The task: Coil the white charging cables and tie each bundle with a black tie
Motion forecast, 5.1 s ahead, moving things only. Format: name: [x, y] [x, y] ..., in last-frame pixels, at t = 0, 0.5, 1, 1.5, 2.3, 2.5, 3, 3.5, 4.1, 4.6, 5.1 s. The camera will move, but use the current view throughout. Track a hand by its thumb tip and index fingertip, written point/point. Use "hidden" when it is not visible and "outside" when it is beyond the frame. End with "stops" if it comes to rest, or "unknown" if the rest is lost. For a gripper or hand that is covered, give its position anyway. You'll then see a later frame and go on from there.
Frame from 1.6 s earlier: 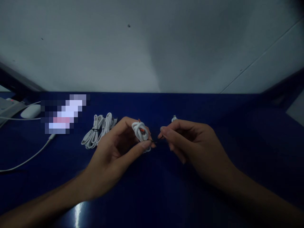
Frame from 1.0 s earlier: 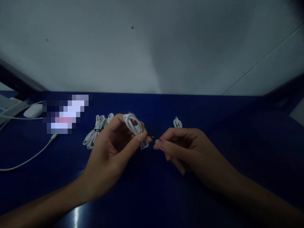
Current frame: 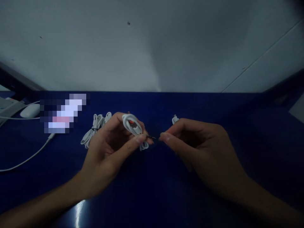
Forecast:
coiled white charging cable: [136, 130] [139, 128] [143, 133] [147, 134] [148, 135] [149, 133] [144, 131] [144, 132] [146, 134] [145, 133] [141, 129]
black twist tie: [152, 137] [150, 139] [154, 135] [157, 134] [157, 137] [158, 136] [156, 135] [154, 136] [155, 139] [156, 137] [154, 134]
left hand: [147, 136]/[145, 130] [149, 137]/[146, 131] [153, 144]/[151, 135] [157, 146]/[156, 131] [154, 143]/[157, 127] [156, 143]/[157, 129] [152, 140]/[149, 128] [154, 141]/[152, 129] [152, 145]/[154, 131] [153, 143]/[153, 132] [147, 140]/[146, 129]
right hand: [159, 137]/[165, 148] [160, 149]/[166, 168] [163, 133]/[163, 140] [167, 126]/[167, 133] [159, 133]/[162, 135] [161, 134]/[165, 135] [160, 128]/[173, 154] [157, 143]/[158, 137] [157, 139]/[161, 147] [160, 133]/[168, 146] [158, 130]/[163, 148]

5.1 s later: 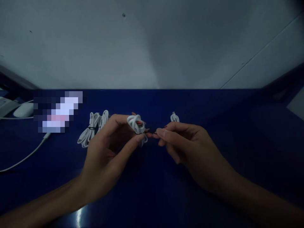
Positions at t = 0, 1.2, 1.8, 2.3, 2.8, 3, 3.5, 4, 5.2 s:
left hand: [145, 138]/[143, 128] [148, 138]/[146, 125] [148, 133]/[143, 123] [148, 134]/[145, 126] [150, 137]/[148, 127] [148, 136]/[146, 126] [148, 132]/[145, 124] [149, 134]/[145, 124] [147, 133]/[147, 123]
right hand: [155, 129]/[161, 147] [156, 131]/[162, 144] [155, 137]/[157, 137] [159, 133]/[157, 133] [160, 127]/[160, 133] [162, 125]/[161, 131] [160, 129]/[162, 132] [159, 130]/[162, 132] [167, 125]/[160, 132]

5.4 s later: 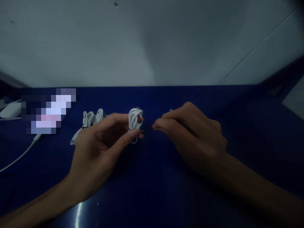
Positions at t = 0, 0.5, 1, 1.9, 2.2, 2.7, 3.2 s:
coiled white charging cable: [135, 124] [134, 122] [125, 118] [136, 123] [134, 122] [133, 125] [105, 114]
black twist tie: [146, 129] [146, 125] [135, 120] [146, 131] [145, 130] [147, 126] hidden
left hand: [142, 132]/[144, 122] [141, 131]/[142, 121] [135, 122]/[131, 114] [139, 131]/[140, 119] [141, 129]/[138, 119] [142, 127]/[140, 124] [109, 101]/[112, 107]
right hand: [163, 120]/[157, 129] [164, 117]/[159, 128] [172, 106]/[168, 113] [158, 124]/[153, 131] [158, 125]/[154, 133] [156, 126]/[156, 132] [152, 143]/[148, 145]

